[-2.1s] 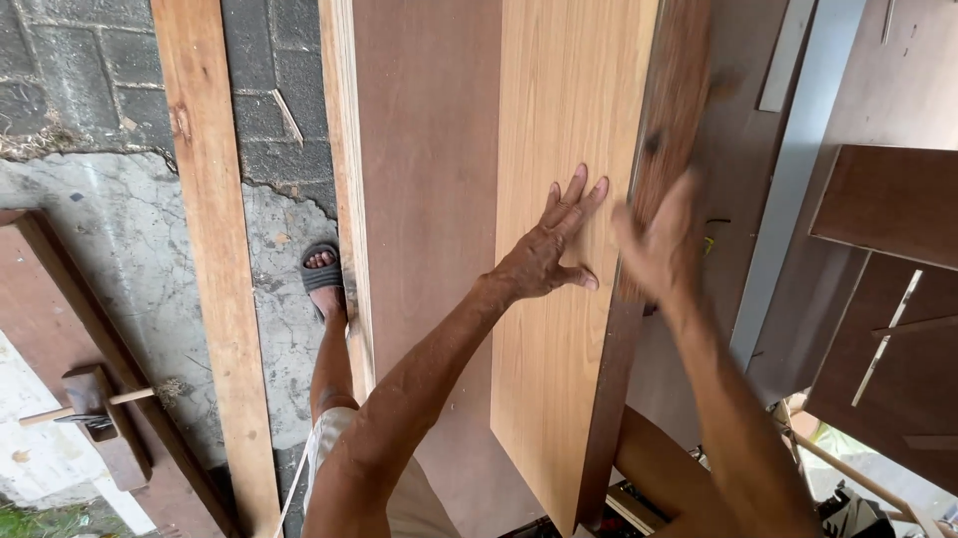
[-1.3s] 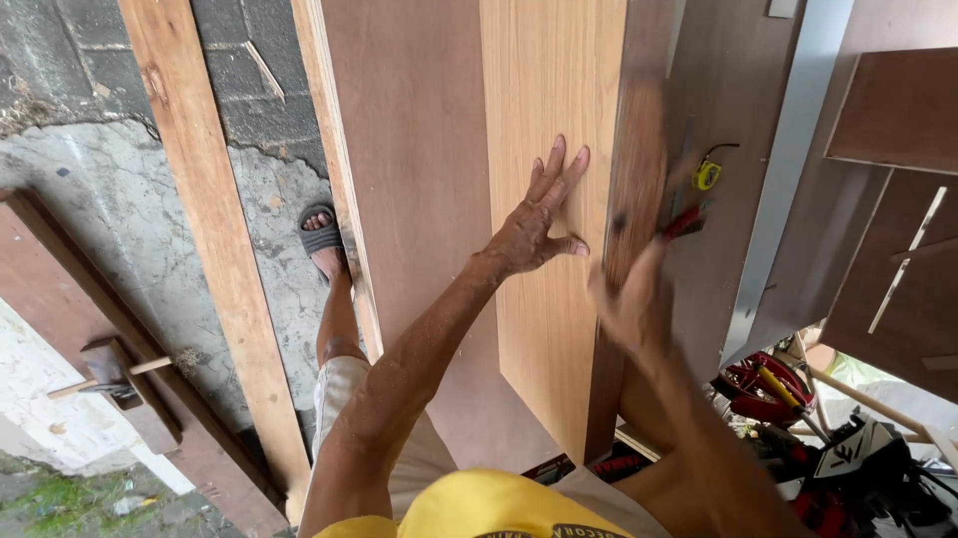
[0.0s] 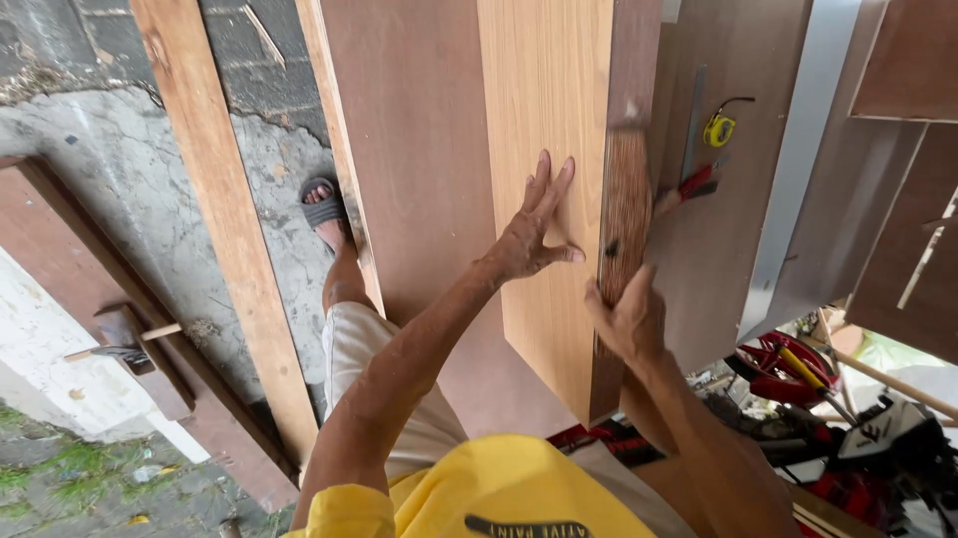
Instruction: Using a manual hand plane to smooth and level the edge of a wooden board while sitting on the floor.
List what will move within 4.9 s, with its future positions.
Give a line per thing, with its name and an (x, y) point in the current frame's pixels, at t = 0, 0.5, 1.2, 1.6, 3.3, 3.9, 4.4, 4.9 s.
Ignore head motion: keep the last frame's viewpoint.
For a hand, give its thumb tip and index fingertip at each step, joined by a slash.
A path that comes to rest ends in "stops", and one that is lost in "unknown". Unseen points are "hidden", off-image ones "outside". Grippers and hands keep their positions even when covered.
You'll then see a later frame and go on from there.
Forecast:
long narrow wooden hand plane: (626, 232) (634, 120) (634, 167) (615, 342) hidden hidden hidden hidden
left hand: (590, 259)/(577, 160) (588, 269)/(585, 180) (587, 306)/(587, 225) (585, 319)/(574, 243) (598, 286)/(640, 289) (665, 312)/(701, 311) unknown
right hand: (593, 292)/(629, 263) (602, 186)/(641, 152) (603, 228)/(636, 201) (586, 379)/(616, 378) unknown

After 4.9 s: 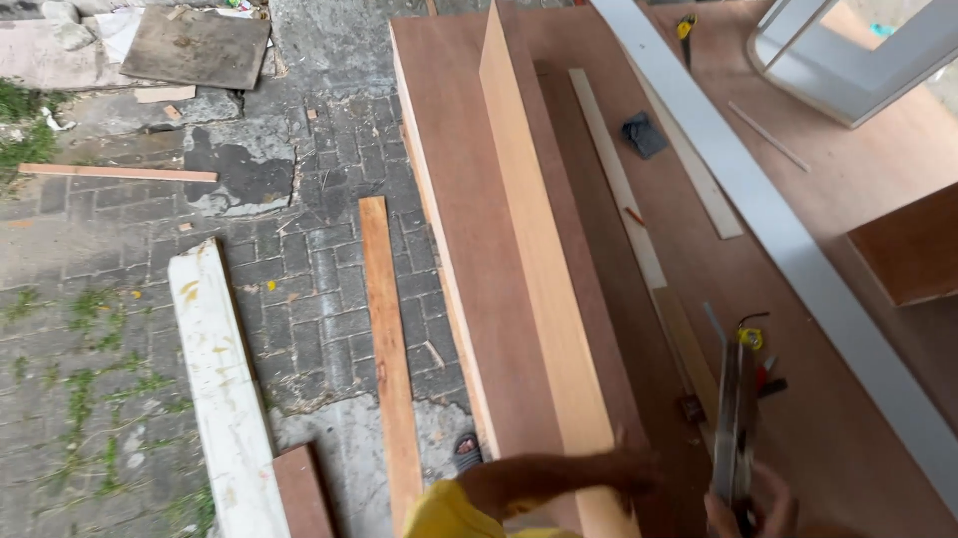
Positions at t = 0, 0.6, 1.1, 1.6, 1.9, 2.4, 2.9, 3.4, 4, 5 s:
long narrow wooden hand plane: hidden (597, 357) (547, 328) (542, 338) (528, 354) (651, 191) (659, 156) (599, 160) (575, 205) (499, 46)
left hand: (647, 503)/(665, 483) (579, 389)/(570, 352) (550, 338)/(544, 332) (521, 337)/(531, 341) (513, 346)/(514, 360) (486, 318)/(494, 336) (577, 155)/(574, 142) (555, 164)/(559, 152) (541, 146)/(551, 146) (496, 114)/(476, 102)

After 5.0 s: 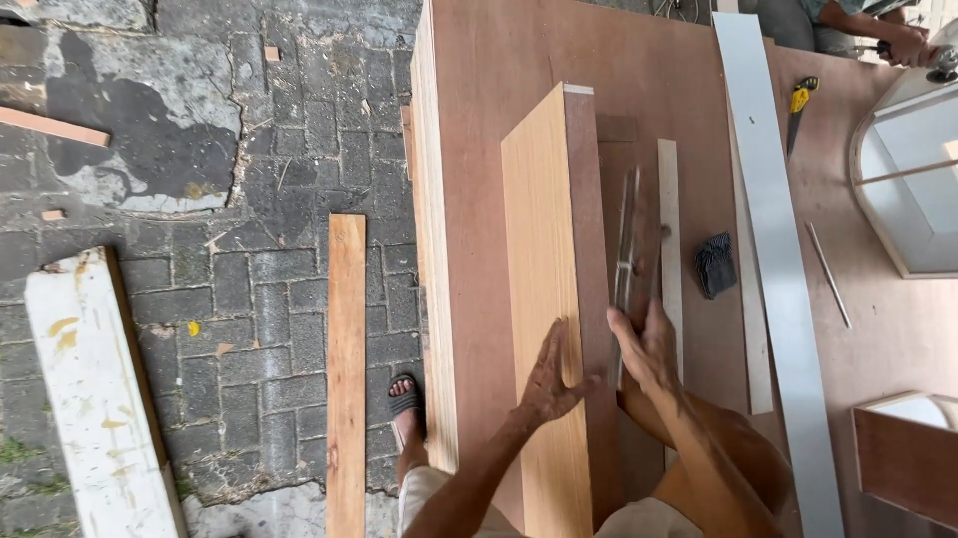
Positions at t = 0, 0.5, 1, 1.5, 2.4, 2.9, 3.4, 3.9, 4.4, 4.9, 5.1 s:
long narrow wooden hand plane: (636, 269) (589, 92) (586, 89) (584, 65) (588, 189) (575, 108) (575, 69) (592, 256) (590, 203) (586, 129) (589, 130)
left hand: (598, 374)/(566, 315) (599, 334)/(568, 278) (590, 330)/(561, 266) (584, 327)/(558, 263) (578, 323)/(553, 260) (575, 323)/(549, 261) (578, 325)/(554, 260) (559, 335)/(557, 258) (563, 337)/(561, 258) stops
right hand: (611, 307)/(625, 307) (571, 139)/(597, 141) (568, 136)/(598, 135) (569, 116)/(592, 111) (565, 226)/(586, 221) (561, 159)/(579, 151) (560, 125)/(582, 119) (569, 292)/(595, 289) (568, 256)/(593, 254) (565, 183)/(602, 163) (576, 182)/(597, 166)

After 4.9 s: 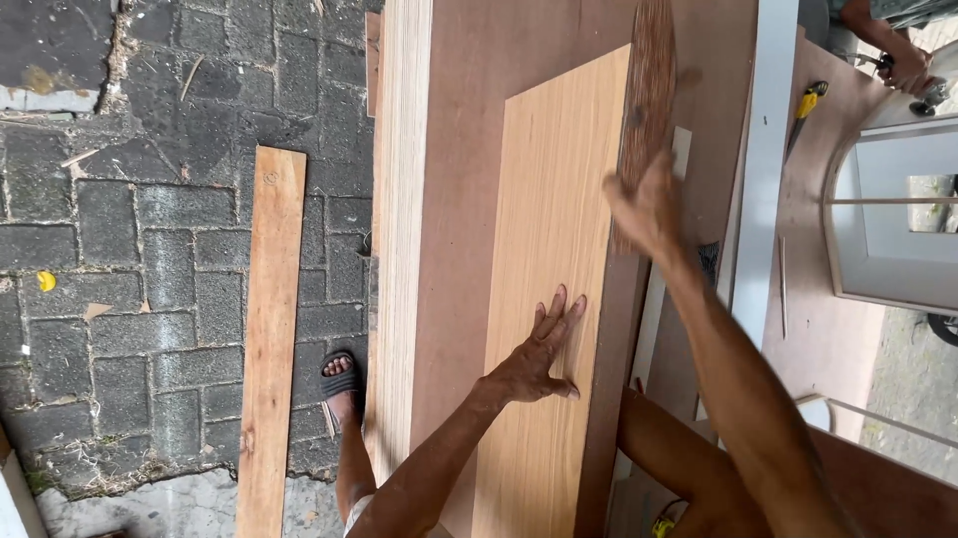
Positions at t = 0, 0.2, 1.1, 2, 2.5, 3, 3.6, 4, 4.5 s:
long narrow wooden hand plane: (648, 117) (651, 119) (626, 280) (618, 329) (655, 117) (608, 378) (652, 97) (626, 282) (655, 90)
left hand: (584, 395)/(592, 292) (583, 394)/(591, 291) (587, 394)/(593, 291) (583, 397)/(591, 293) (587, 394)/(591, 292) (583, 394)/(591, 291) (589, 341)/(603, 235) (593, 341)/(595, 238) (588, 342)/(607, 233)
right hand: (607, 186)/(653, 165) (617, 184)/(647, 168) (590, 330)/(621, 326) (584, 379)/(606, 371) (609, 195)/(648, 182) (574, 432)/(604, 422) (617, 159)/(658, 138) (589, 322)/(612, 319) (609, 156)/(675, 128)

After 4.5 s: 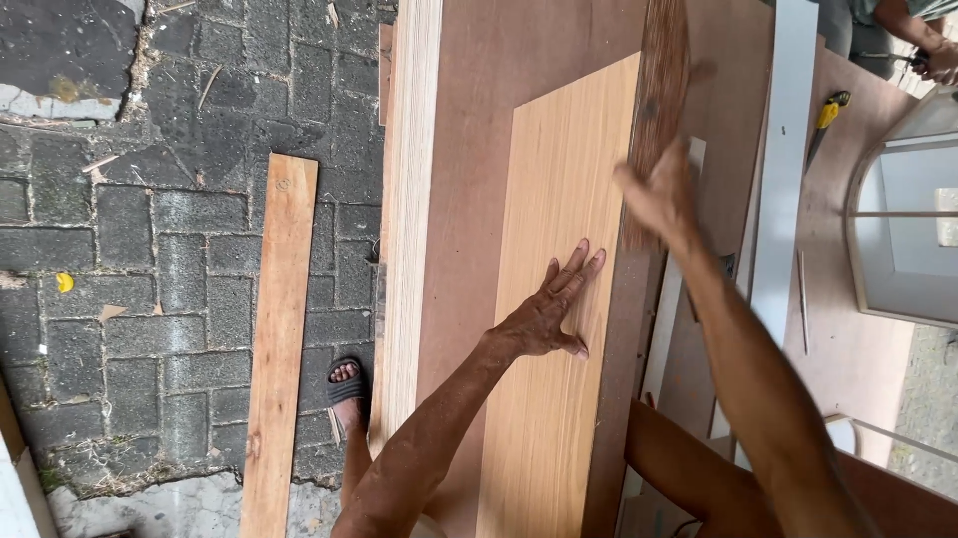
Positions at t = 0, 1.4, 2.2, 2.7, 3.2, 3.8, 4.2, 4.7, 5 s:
long narrow wooden hand plane: (660, 108) (641, 242) (660, 96) (611, 402) (617, 393) (608, 392) (620, 387) outside (607, 490)
left hand: (592, 362)/(612, 251) (600, 361)/(600, 256) (591, 363)/(611, 255) (559, 373)/(557, 300) (433, 466)/(469, 418) (431, 462)/(467, 420) outside/(572, 519) outside/(556, 533) outside/(561, 537)
right hand: (614, 174)/(681, 146) (602, 294)/(636, 291) (624, 161)/(666, 136) (584, 440)/(609, 428) (590, 436)/(615, 430) (576, 441)/(607, 433) (593, 424)/(624, 411) outside (569, 526)/(600, 512)

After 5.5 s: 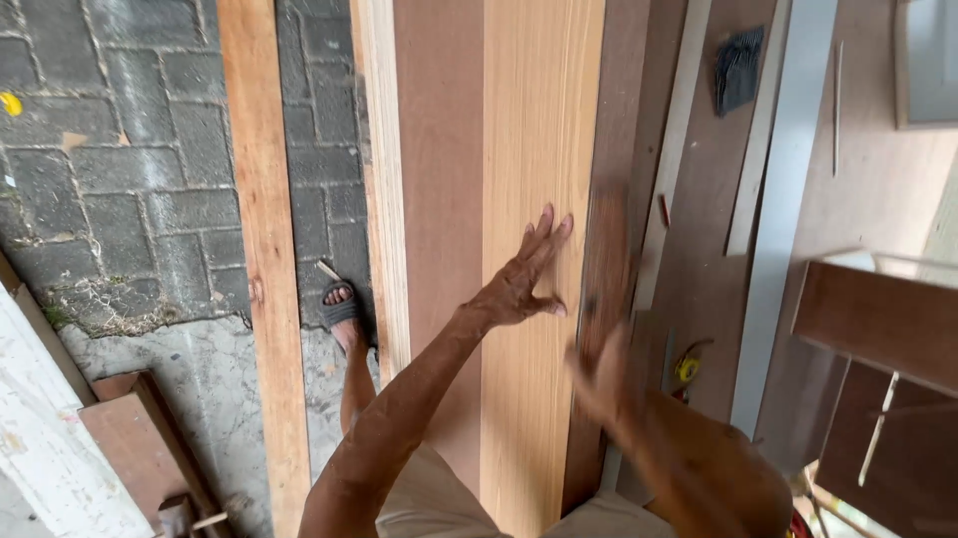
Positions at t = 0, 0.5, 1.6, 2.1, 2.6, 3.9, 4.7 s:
long narrow wooden hand plane: (605, 299) (630, 8) (600, 352) (632, 38) (607, 291) (593, 358) (817, 341)
left hand: (578, 312)/(580, 212) (578, 310)/(581, 210) (574, 305)/(565, 213) (577, 307)/(582, 206) (577, 307)/(582, 203) (572, 314)/(560, 226) (592, 408)/(580, 334)
right hand: (557, 329)/(596, 308) (581, 106)/(634, 74) (566, 374)/(589, 376) (581, 113)/(640, 82) (566, 322)/(599, 318) (568, 395)/(598, 397) (779, 398)/(851, 347)

